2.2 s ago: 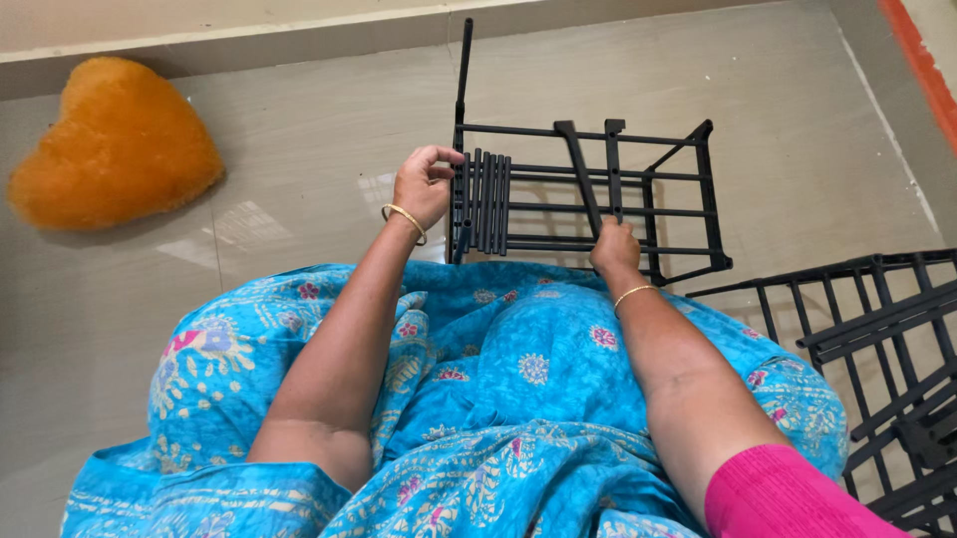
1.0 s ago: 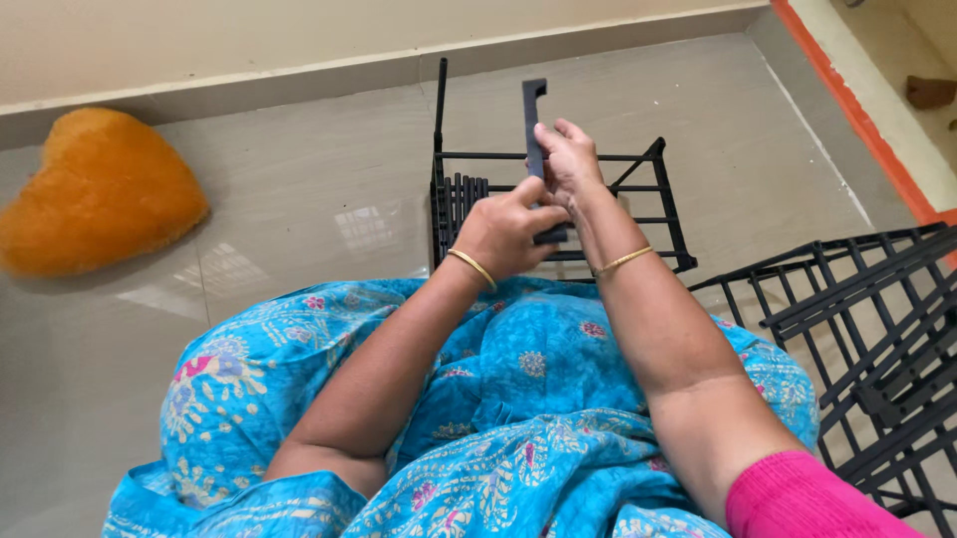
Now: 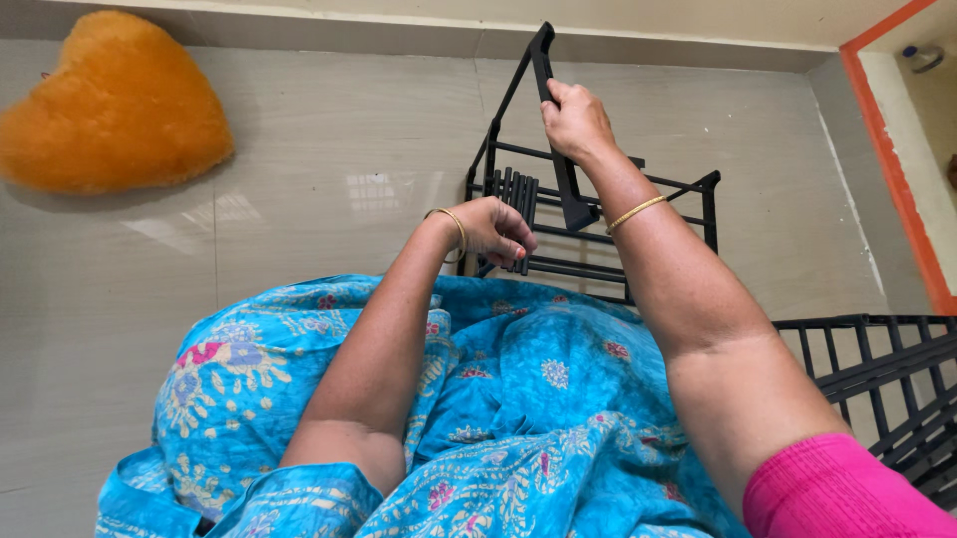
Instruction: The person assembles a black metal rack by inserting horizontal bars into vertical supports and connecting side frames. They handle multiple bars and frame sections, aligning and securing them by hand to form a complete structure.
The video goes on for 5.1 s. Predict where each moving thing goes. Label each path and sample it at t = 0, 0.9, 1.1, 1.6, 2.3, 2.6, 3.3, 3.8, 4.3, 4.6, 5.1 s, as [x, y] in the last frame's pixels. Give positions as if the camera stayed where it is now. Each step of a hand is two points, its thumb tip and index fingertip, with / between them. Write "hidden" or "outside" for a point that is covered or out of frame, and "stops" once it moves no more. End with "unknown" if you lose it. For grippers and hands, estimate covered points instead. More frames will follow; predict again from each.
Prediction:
partly assembled black rack frame: [595, 224] [608, 244] [607, 244] [609, 234] [671, 228] [727, 229] [692, 233] [673, 223] [727, 184] stops
black side bracket with holes: [556, 131] [540, 154] [539, 156] [536, 141] [532, 114] [593, 111] [495, 42] [503, 52] [495, 35] stops
left hand: [523, 255]/[531, 249] [521, 267]/[533, 257] [520, 272]/[532, 261] [526, 254]/[529, 253] [520, 230]/[513, 240] [527, 195]/[527, 178] [427, 119]/[419, 116] [432, 119]/[434, 76] [586, 244]/[579, 219] [492, 165]/[488, 139] [467, 172]/[457, 155]
right hand: [544, 104]/[546, 85] [527, 128]/[540, 95] [526, 136]/[537, 102] [509, 160]/[550, 111] [502, 169]/[529, 113] [548, 141]/[581, 116] [676, 261]/[682, 249] [639, 313]/[646, 285] [628, 313]/[632, 280] [640, 303]/[642, 269] [639, 301]/[642, 269]

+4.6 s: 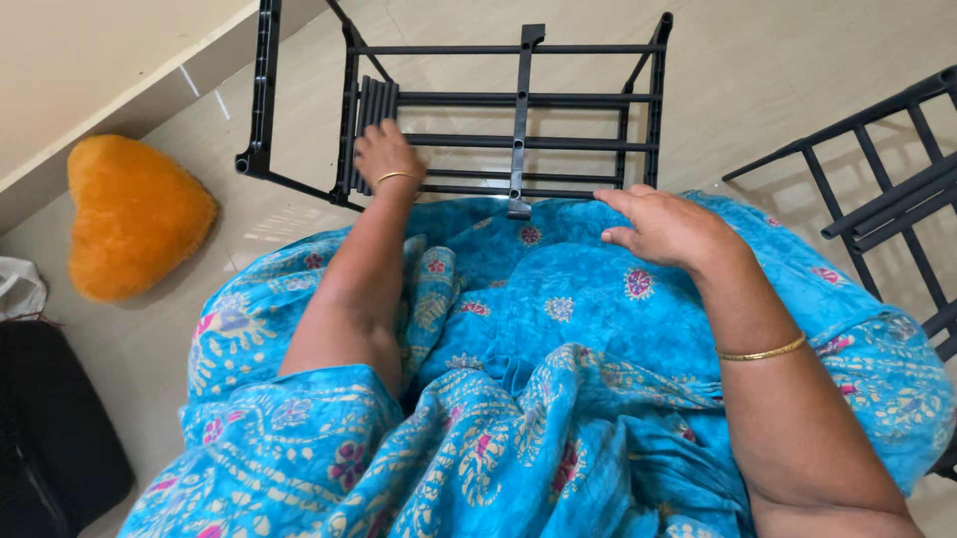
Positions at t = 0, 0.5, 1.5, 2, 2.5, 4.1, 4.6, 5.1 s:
partly assembled black rack frame: [505, 123] [505, 123] [505, 123] [474, 58] [488, 58] [482, 101] [476, 116] [442, 104]
short black rod: hidden [405, 115] [735, 3] outside outside outside outside hidden
short black rod: hidden [397, 120] [611, 192] [619, 211] [624, 210] [625, 214] [624, 218] [620, 114]
left hand: [412, 150]/[390, 128] [399, 167]/[380, 157] [581, 214]/[580, 202] [586, 229]/[586, 215] [586, 226]/[583, 218] [587, 228]/[586, 220] [587, 231]/[587, 221] [594, 157]/[582, 154]
right hand: [604, 240]/[597, 194] [604, 236]/[599, 192] [727, 3]/outside outside outside outside outside [665, 84]/[668, 67]

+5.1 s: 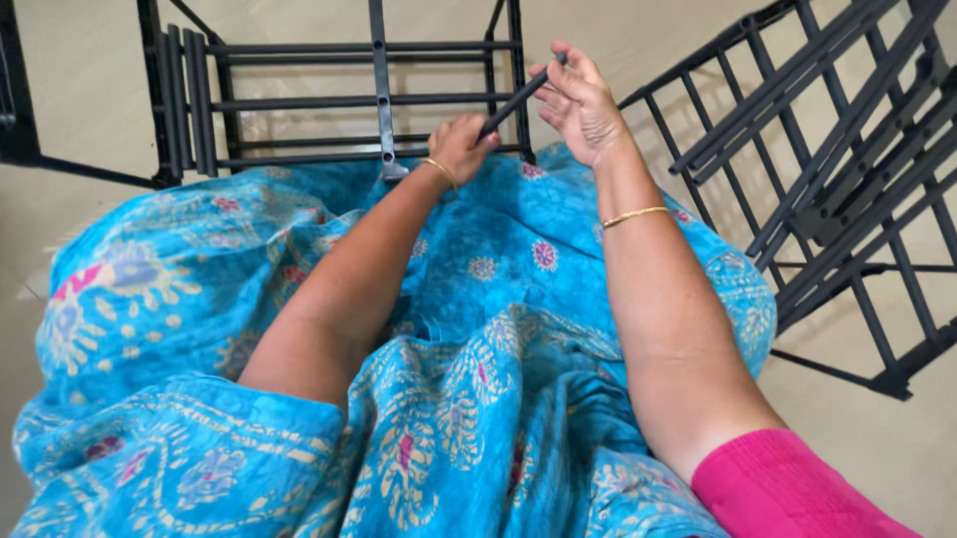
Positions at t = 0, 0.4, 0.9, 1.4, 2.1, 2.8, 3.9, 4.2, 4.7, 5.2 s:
partly assembled black rack frame: [344, 82] [344, 82] [332, 107] [333, 108] [334, 105] [349, 123] stops
black side bracket with holes: [381, 82] [381, 82] [381, 82] [381, 82] [381, 82] [406, 92] [560, 35] [536, 23] stops
short black rod: [519, 99] [592, 117] [551, 153] [547, 161] [545, 152] [564, 164] [566, 169] [564, 167] [567, 165] [552, 168]
left hand: [498, 141]/[486, 139] [526, 222]/[523, 184] [498, 196]/[504, 178] [489, 224]/[504, 156] [488, 235]/[504, 162] [415, 176]/[387, 170] [579, 169]/[578, 143] [570, 171]/[578, 152] stops
right hand: [557, 68]/[558, 53] [618, 61]/[608, 105] [566, 95]/[568, 144] [553, 116]/[554, 162] [538, 112]/[545, 155] [550, 161]/[584, 123] [580, 66]/[586, 13] [560, 57]/[565, 3] [557, 47]/outside [555, 63]/[561, 5]

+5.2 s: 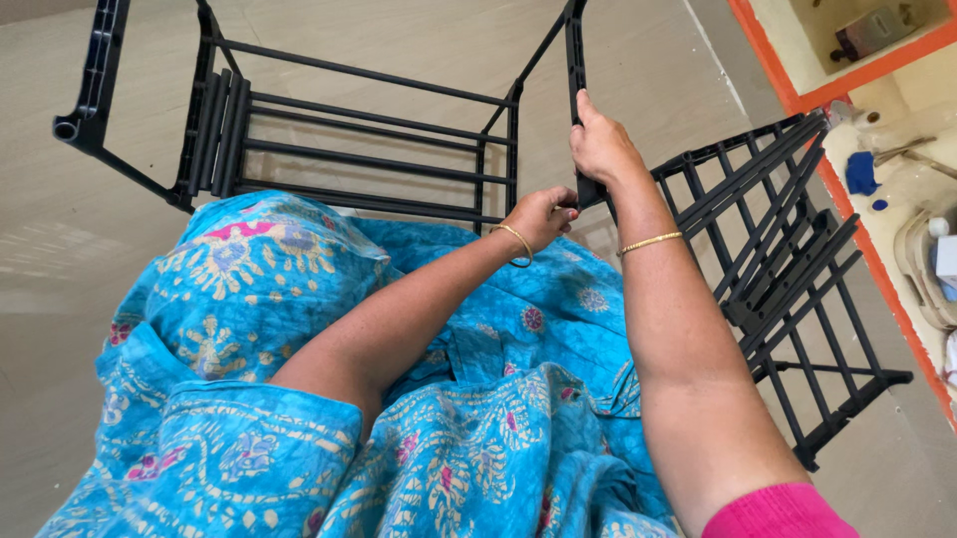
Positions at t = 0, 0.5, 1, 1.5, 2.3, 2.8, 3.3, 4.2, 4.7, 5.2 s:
partly assembled black rack frame: [356, 142] [356, 142] [356, 142] [356, 142] [387, 152] [407, 148] [413, 163] stops
black side bracket with holes: [102, 52] [102, 52] [102, 52] [102, 52] [174, 28] [225, 27] [227, 42] [196, 34] stops
black side bracket with holes: [577, 93] [584, 160] [590, 173] [593, 118] [591, 116] [620, 123] stops
short black rod: [556, 209] [555, 194] [564, 196] [586, 232] stops
long black rod: hidden hidden hidden hidden hidden hidden [726, 192] [599, 114] [409, 82] [477, 145]
long black rod: hidden hidden hidden hidden hidden hidden [731, 199] [605, 116] [428, 86] [492, 140]
left hand: [573, 215]/[578, 203] [577, 201]/[581, 189] [579, 205]/[585, 190] [469, 146]/[466, 114] [155, 143]/[144, 60] [209, 152]/[196, 90] [249, 152]/[196, 95] [364, 142]/[360, 96] [399, 135]/[383, 94] [354, 83]/[351, 47]
right hand: [577, 129]/[587, 89] [582, 116]/[581, 119] [594, 118]/[588, 145] [586, 137]/[598, 104] [571, 175]/[596, 125] [619, 133]/[639, 118] [689, 231]/[706, 229] [591, 194]/[605, 155] [498, 228]/[493, 192] [533, 241]/[530, 218]

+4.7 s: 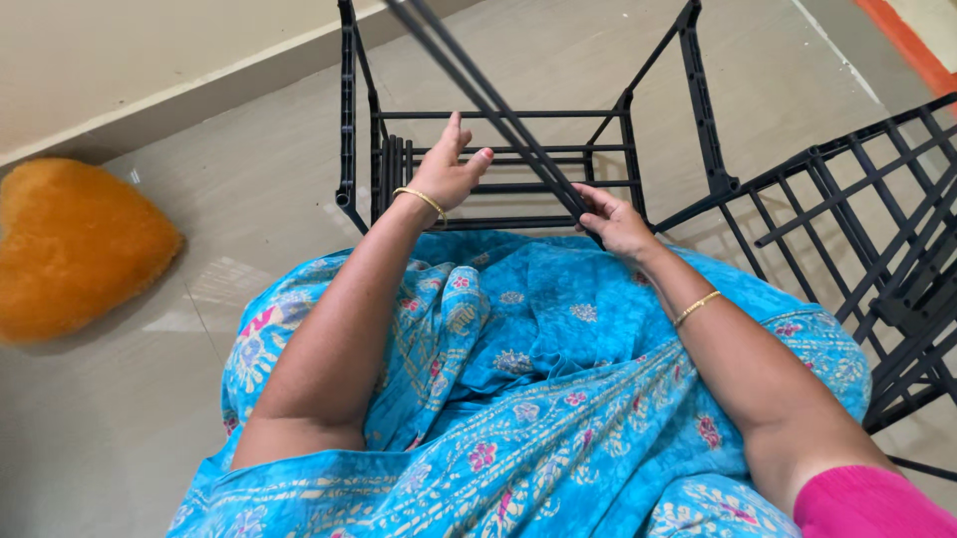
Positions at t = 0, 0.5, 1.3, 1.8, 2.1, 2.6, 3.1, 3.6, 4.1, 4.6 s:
partly assembled black rack frame: [505, 172] [505, 172] [505, 172] [483, 189] [485, 190] [483, 189] [477, 183] [484, 204] [465, 193] [460, 195]
black side bracket with holes: [347, 102] [347, 102] [347, 102] [300, 125] [295, 126] [287, 119] [297, 105] [373, 73] stops
black side bracket with holes: [701, 97] [701, 97] [701, 97] [701, 97] [701, 97] [701, 97] [701, 97] [681, 119] [696, 108] [690, 106]
long black rod: [486, 108] [550, 154] [478, 103] [493, 56] [485, 56] [491, 34] [499, 23] [509, 33] [476, 36] [471, 38]
long black rod: [502, 108] [564, 146] [533, 164] stops
left hand: [485, 148]/[468, 119] [447, 113]/[441, 86] [312, 75]/[322, 74] [312, 68]/[287, 41] [308, 44]/[312, 45] [293, 15]/[305, 46] [308, 8]/[290, 19] [559, 98]/[568, 71] [650, 44]/[651, 31] [643, 41]/[648, 34]
right hand: [581, 220]/[571, 189] [617, 234]/[611, 212] [452, 116]/[442, 99] [440, 58]/[428, 46] [432, 57]/[420, 44] [416, 32]/[421, 33] [466, 29]/[461, 9] [680, 22]/[662, 50] [691, 7]/[675, 25] [686, 8]/[670, 28]

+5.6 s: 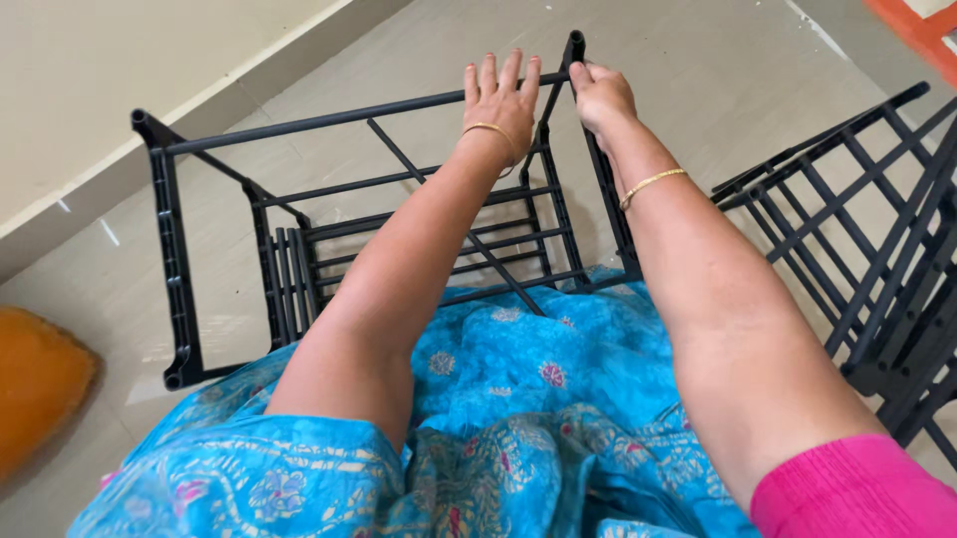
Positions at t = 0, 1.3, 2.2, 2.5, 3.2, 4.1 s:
partly assembled black rack frame: [419, 239] [405, 251] [397, 261] [391, 261] [403, 245] [402, 250]
black side bracket with holes: [172, 251] [145, 270] [114, 281] [113, 275] [127, 273] [127, 273]
black side bracket with holes: [603, 164] [567, 182] [567, 182] [567, 182] [567, 182] [579, 184]
long black rod: [456, 218] [457, 257] [382, 202] [387, 166] [415, 164] [344, 174]
left hand: [522, 117]/[533, 62] [180, 232]/[172, 215] [140, 199]/[175, 213] [150, 203]/[176, 221] [241, 185]/[214, 137] [537, 135]/[546, 130]
right hand: [574, 64]/[579, 68] [533, 267]/[540, 254] [461, 207]/[462, 195] [456, 157]/[464, 158] [584, 97]/[579, 91] [565, 117]/[554, 136]

